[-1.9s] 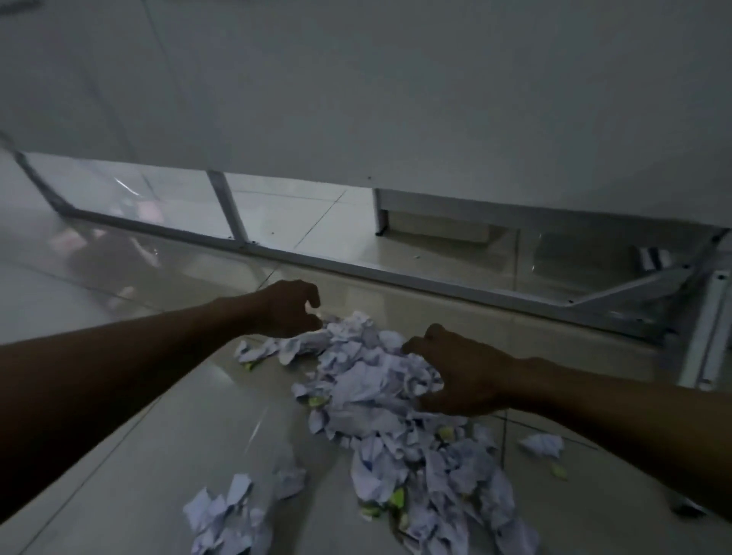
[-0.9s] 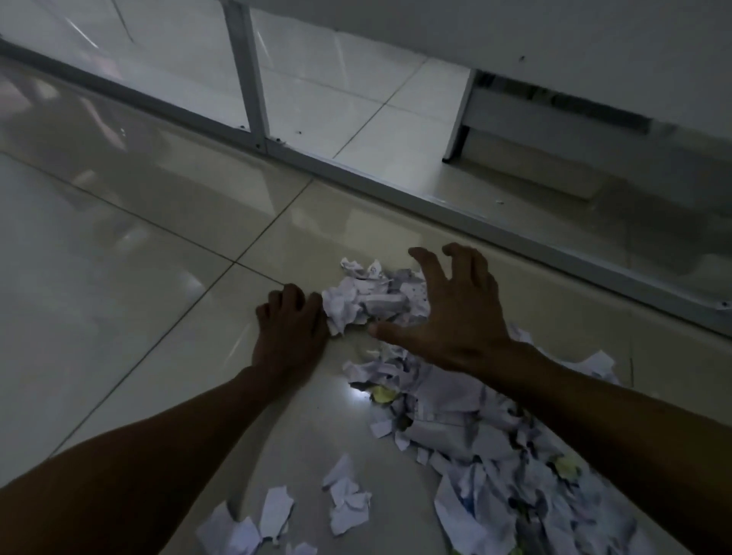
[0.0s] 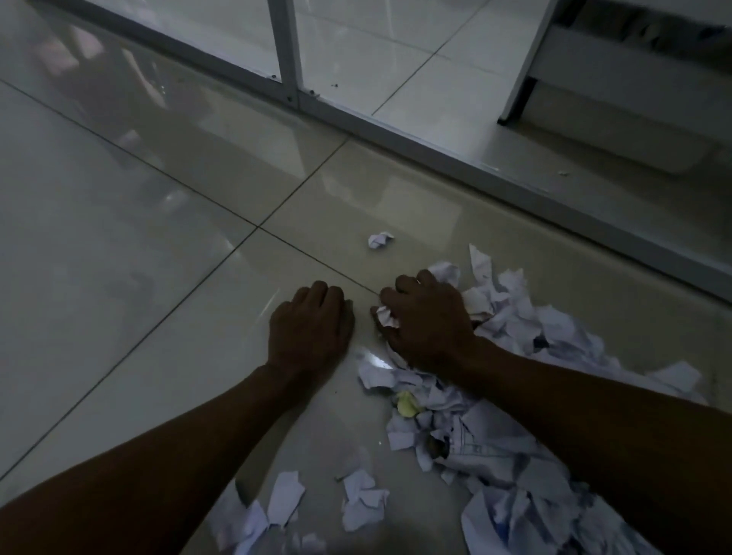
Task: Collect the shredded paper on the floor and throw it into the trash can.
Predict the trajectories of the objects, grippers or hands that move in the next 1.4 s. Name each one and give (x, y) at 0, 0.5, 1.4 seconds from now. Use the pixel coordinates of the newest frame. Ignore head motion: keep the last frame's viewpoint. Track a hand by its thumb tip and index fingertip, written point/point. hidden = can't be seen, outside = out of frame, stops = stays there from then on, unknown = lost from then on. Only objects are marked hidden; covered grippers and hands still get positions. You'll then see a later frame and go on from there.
bunch of white paper scraps: (423, 315) (460, 270) (507, 373)
left hand: (344, 303)/(330, 316) (382, 271)/(362, 310) (566, 480)/(534, 354)
right hand: (382, 320)/(394, 312) (467, 236)/(496, 254) (632, 402)/(624, 390)

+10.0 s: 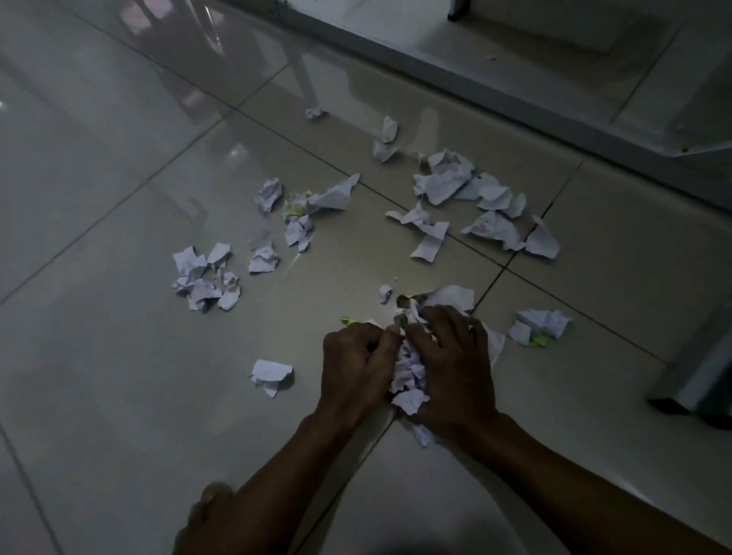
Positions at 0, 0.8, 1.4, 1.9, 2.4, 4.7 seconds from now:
bunch of white and green paper scraps: (409, 360) (415, 348) (512, 324) (582, 327) (685, 346) (727, 392)
left hand: (392, 323)/(389, 358) (315, 386)/(290, 326) (424, 383)/(408, 277) (442, 335)/(427, 336) (538, 334)/(531, 320) (539, 369)/(515, 367)
right hand: (386, 387)/(406, 322) (399, 343)/(422, 352) (478, 317)/(504, 336) (564, 312)/(562, 331) (663, 323)/(670, 336) outside/(688, 300)

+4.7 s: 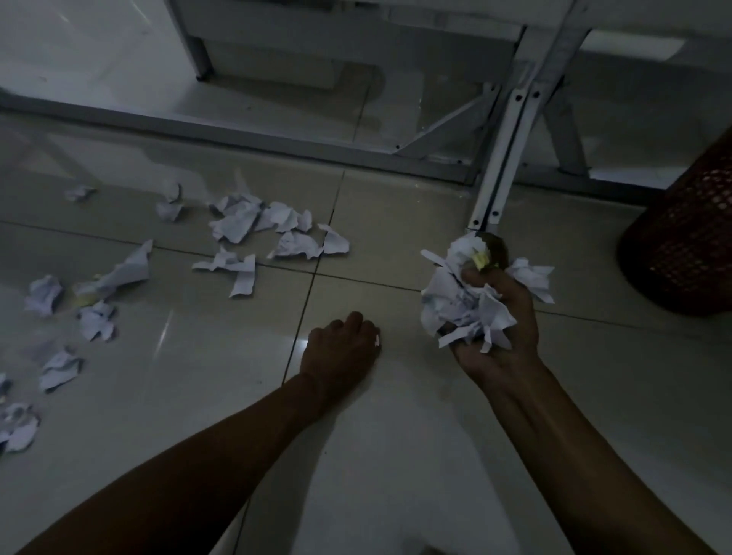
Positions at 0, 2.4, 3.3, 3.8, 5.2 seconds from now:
bunch of white and green paper scraps: (478, 295) outside hidden hidden hidden
handful of white paper scraps: (261, 223) (261, 223) (261, 223) (261, 223) (246, 215)
small wad of white paper scraps: (170, 201) (170, 201) (170, 201) (170, 201) (129, 197)
left hand: (370, 339)/(356, 346) outside (428, 75)/(430, 40) (125, 220)/(137, 179) (145, 161)/(139, 194)
right hand: (473, 265)/(414, 247) outside (468, 111)/(467, 72) (263, 255)/(238, 179) (194, 213)/(206, 183)

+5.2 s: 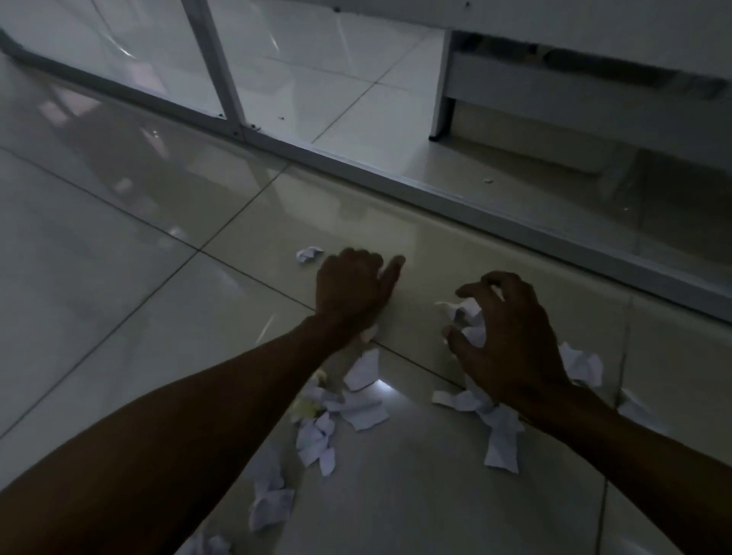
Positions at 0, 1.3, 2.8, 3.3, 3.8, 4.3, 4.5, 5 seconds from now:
handful of white paper scraps: (475, 326) (593, 333) (448, 382) (509, 400) (559, 428) (630, 424) (629, 424) (505, 393)
small wad of white paper scraps: (364, 286) (326, 288) (385, 362) (364, 334) (379, 367) (393, 340) (364, 323) (338, 412)
left hand: (401, 254)/(374, 285) (346, 274)/(324, 300) (395, 358)/(378, 364) (378, 317)/(375, 350) (404, 355)/(396, 365) (414, 324)/(411, 354) (380, 299)/(375, 350) (406, 430)/(373, 393)
right hand: (444, 332)/(462, 294) (584, 316)/(585, 312) (445, 399)/(454, 396) (507, 400)/(491, 416) (567, 412)/(592, 438) (628, 423)/(671, 442) (636, 435)/(654, 451) (478, 411)/(505, 434)

